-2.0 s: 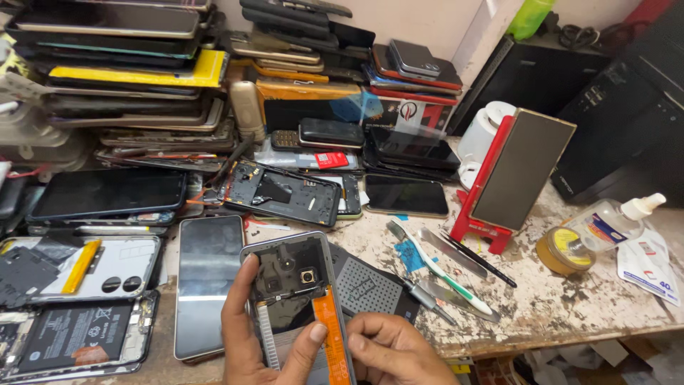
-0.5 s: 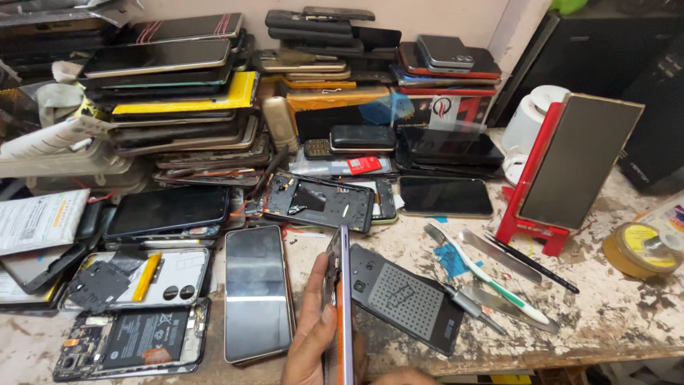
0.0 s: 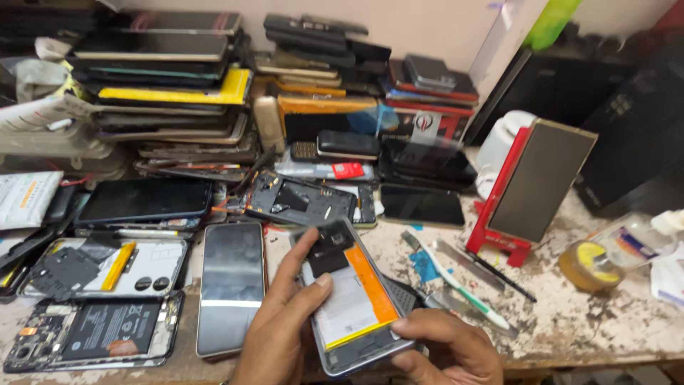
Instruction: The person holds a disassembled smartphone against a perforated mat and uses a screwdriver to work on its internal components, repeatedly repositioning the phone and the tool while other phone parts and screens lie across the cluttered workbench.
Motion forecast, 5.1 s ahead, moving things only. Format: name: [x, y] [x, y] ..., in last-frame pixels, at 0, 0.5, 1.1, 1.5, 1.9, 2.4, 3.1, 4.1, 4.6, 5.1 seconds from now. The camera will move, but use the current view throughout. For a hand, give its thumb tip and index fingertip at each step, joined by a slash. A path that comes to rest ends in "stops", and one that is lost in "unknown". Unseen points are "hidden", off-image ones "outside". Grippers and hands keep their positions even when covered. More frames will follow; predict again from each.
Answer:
opened smartphone with orange strip: [351, 296] [365, 290] [389, 289] [375, 292] [368, 294] [374, 293] [397, 294] [313, 303] [331, 314] [331, 312]
silver precision screwdriver: [436, 307] hidden hidden hidden hidden hidden hidden [441, 307] [432, 309] [390, 338]
left hand: [325, 281]/[317, 235] [327, 269]/[329, 239] [363, 301]/[352, 258] [404, 316]/[402, 280] [396, 314]/[389, 274] [366, 308]/[367, 280] [347, 303]/[341, 256] [317, 315]/[300, 277] [340, 321]/[332, 279] [338, 321]/[341, 314]
right hand: [398, 353]/[405, 321] [422, 326]/[427, 305] [463, 305]/[466, 290] [438, 315]/[444, 298] [433, 314]/[436, 297] [441, 316]/[463, 276] [447, 304]/[449, 285] [436, 319]/[444, 298] [429, 317]/[432, 299] [392, 344]/[392, 323]

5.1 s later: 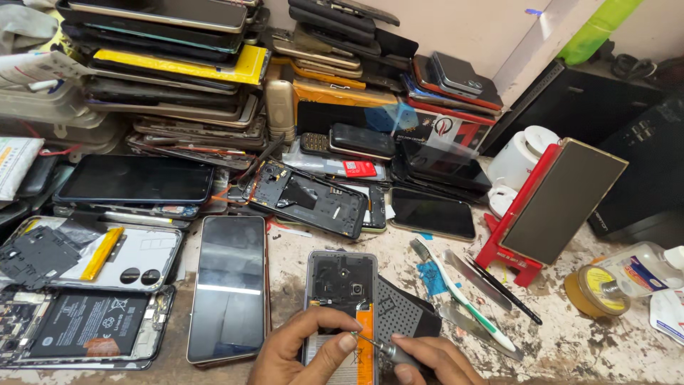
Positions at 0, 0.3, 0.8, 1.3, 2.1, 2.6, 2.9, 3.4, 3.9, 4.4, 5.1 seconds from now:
opened smartphone with orange strip: [341, 326] [340, 327] [337, 327] [341, 331] [344, 337] [345, 338] [346, 338] [350, 338] [350, 336] [349, 339] [346, 340]
silver precision screwdriver: [398, 355] [397, 356] [404, 366] [399, 372] [407, 368] [406, 369] [409, 369] [406, 336] [390, 335] [382, 329] [369, 320]
left hand: [349, 338]/[352, 329] [347, 339]/[348, 331] [344, 335]/[346, 329] [347, 338]/[346, 330] [353, 347]/[356, 339] [352, 348]/[357, 335] [355, 348]/[360, 327] [338, 351]/[311, 263] [338, 352]/[318, 266] [336, 355]/[319, 267] [335, 354]/[312, 269]
right hand: [400, 362]/[402, 340] [394, 363]/[398, 341] [400, 376]/[407, 350] [399, 383]/[404, 359] [405, 381]/[411, 358] [405, 381]/[411, 362] [409, 381]/[413, 362] [401, 361]/[390, 334] [383, 361]/[367, 333] [374, 365]/[361, 318] [367, 356]/[354, 312]

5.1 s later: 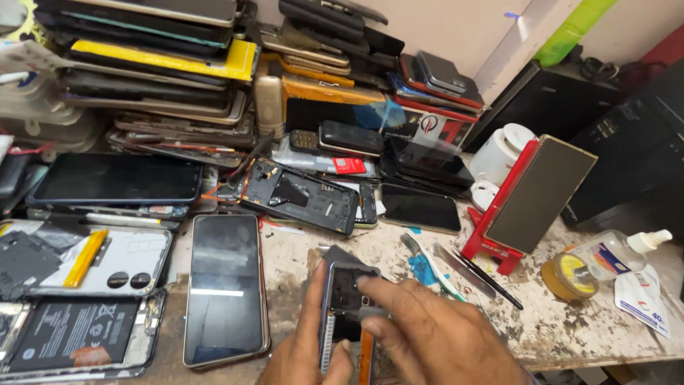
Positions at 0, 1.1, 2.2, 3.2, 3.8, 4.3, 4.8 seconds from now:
opened smartphone with orange strip: [347, 334] [345, 333] [346, 335] [322, 309] [340, 312] stops
silver precision screwdriver: [376, 312] [370, 306] hidden [437, 287] [413, 342] stops
left hand: [336, 348]/[311, 265] [337, 344]/[309, 259] [341, 336]/[309, 256] [338, 328]/[336, 303] [357, 327]/[357, 314] [352, 327]/[353, 316] [350, 328]/[352, 317]
right hand: [375, 346]/[362, 305] [380, 337]/[363, 298] [383, 329]/[369, 297] [425, 290]/[432, 272] [413, 344]/[435, 329] [413, 347]/[434, 333] [413, 349]/[435, 337]

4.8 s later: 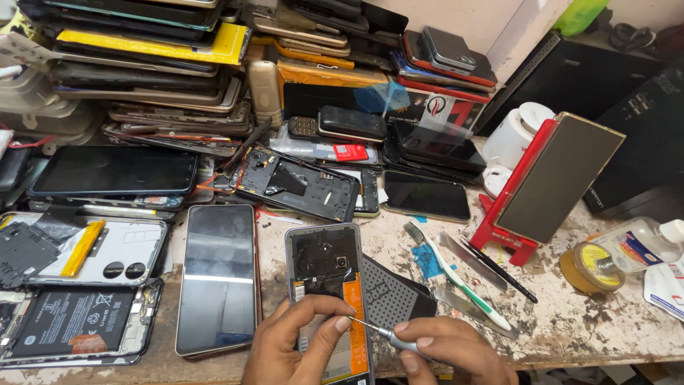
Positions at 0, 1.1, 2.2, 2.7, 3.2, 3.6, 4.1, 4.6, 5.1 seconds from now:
opened smartphone with orange strip: [329, 308] [311, 293] [309, 292] [309, 291] [316, 293] [312, 296] [310, 290] stops
silver precision screwdriver: [404, 342] [416, 356] [400, 347] [397, 351] [399, 346] [402, 346] [406, 346] [405, 347] [438, 329]
left hand: [340, 321]/[343, 309] [326, 319]/[319, 259] [327, 320]/[317, 260] [328, 321]/[319, 261] [331, 318]/[320, 259] [328, 318]/[316, 259] [328, 318]/[315, 259] [327, 318]/[316, 259] [325, 317]/[310, 259]
right hand: [405, 344]/[428, 333] [422, 363]/[440, 358] [411, 373]/[401, 345] [407, 369]/[398, 341] [402, 367]/[399, 337] [402, 369]/[399, 342] [396, 362]/[401, 333] [395, 359]/[402, 335] [428, 330]/[448, 323]

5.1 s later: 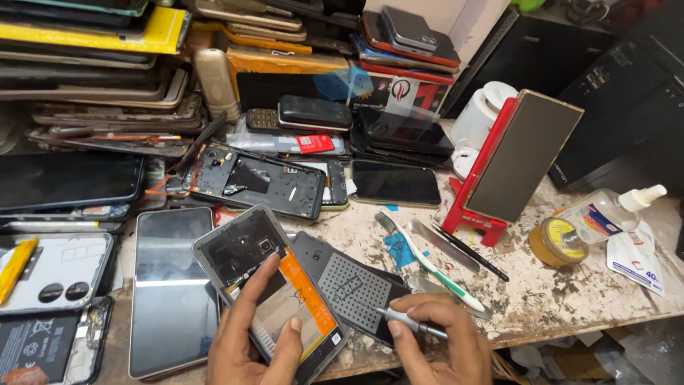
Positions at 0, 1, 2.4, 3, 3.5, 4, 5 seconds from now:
opened smartphone with orange strip: [271, 296] [268, 296] [269, 297] [285, 304] [288, 305] [264, 291] [265, 291]
silver precision screwdriver: [408, 322] [401, 352] [396, 356] [379, 344] [375, 350] [402, 362] [354, 362]
left hand: [290, 322]/[270, 262] [291, 323]/[274, 263] [292, 326]/[284, 271] [311, 331]/[312, 314] [311, 332]/[313, 318] [287, 326]/[272, 257] [287, 328]/[271, 258]
right hand: [399, 324]/[418, 315] [398, 357]/[417, 355] [388, 363]/[410, 362] [375, 348]/[404, 347] [369, 360]/[393, 361] [393, 370]/[417, 370] outside/[357, 366]

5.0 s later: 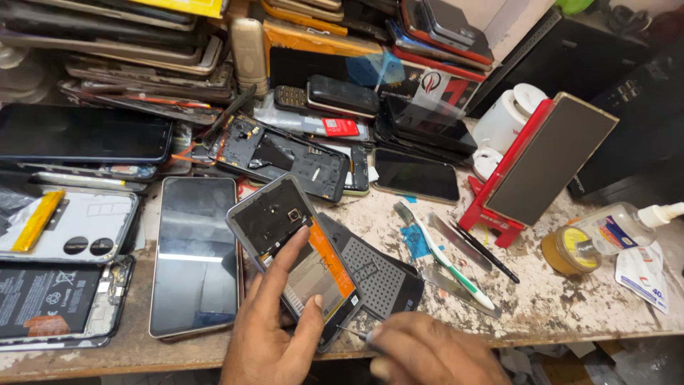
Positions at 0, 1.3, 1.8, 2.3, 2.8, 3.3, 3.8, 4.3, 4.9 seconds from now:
opened smartphone with orange strip: [295, 263] [293, 259] [288, 258] [286, 261] [286, 263] [290, 264] [309, 279] stops
silver precision screwdriver: [378, 341] [380, 335] [379, 349] [460, 302] [457, 312] [460, 322] [409, 306] [411, 307] [409, 321]
left hand: [313, 302]/[303, 231] [314, 294]/[296, 226] [312, 293]/[290, 227] [312, 295]/[288, 231] [311, 296]/[288, 233] [314, 298]/[308, 249] [331, 307]/[335, 284] [333, 305]/[335, 287] [333, 305]/[337, 289]
right hand: [377, 366]/[381, 344] [371, 352]/[374, 321] [386, 361]/[384, 349] [451, 303]/[476, 291] [449, 312]/[472, 303] [453, 317]/[486, 309] [409, 306]/[435, 289] [409, 305]/[438, 291] [401, 314]/[436, 302]

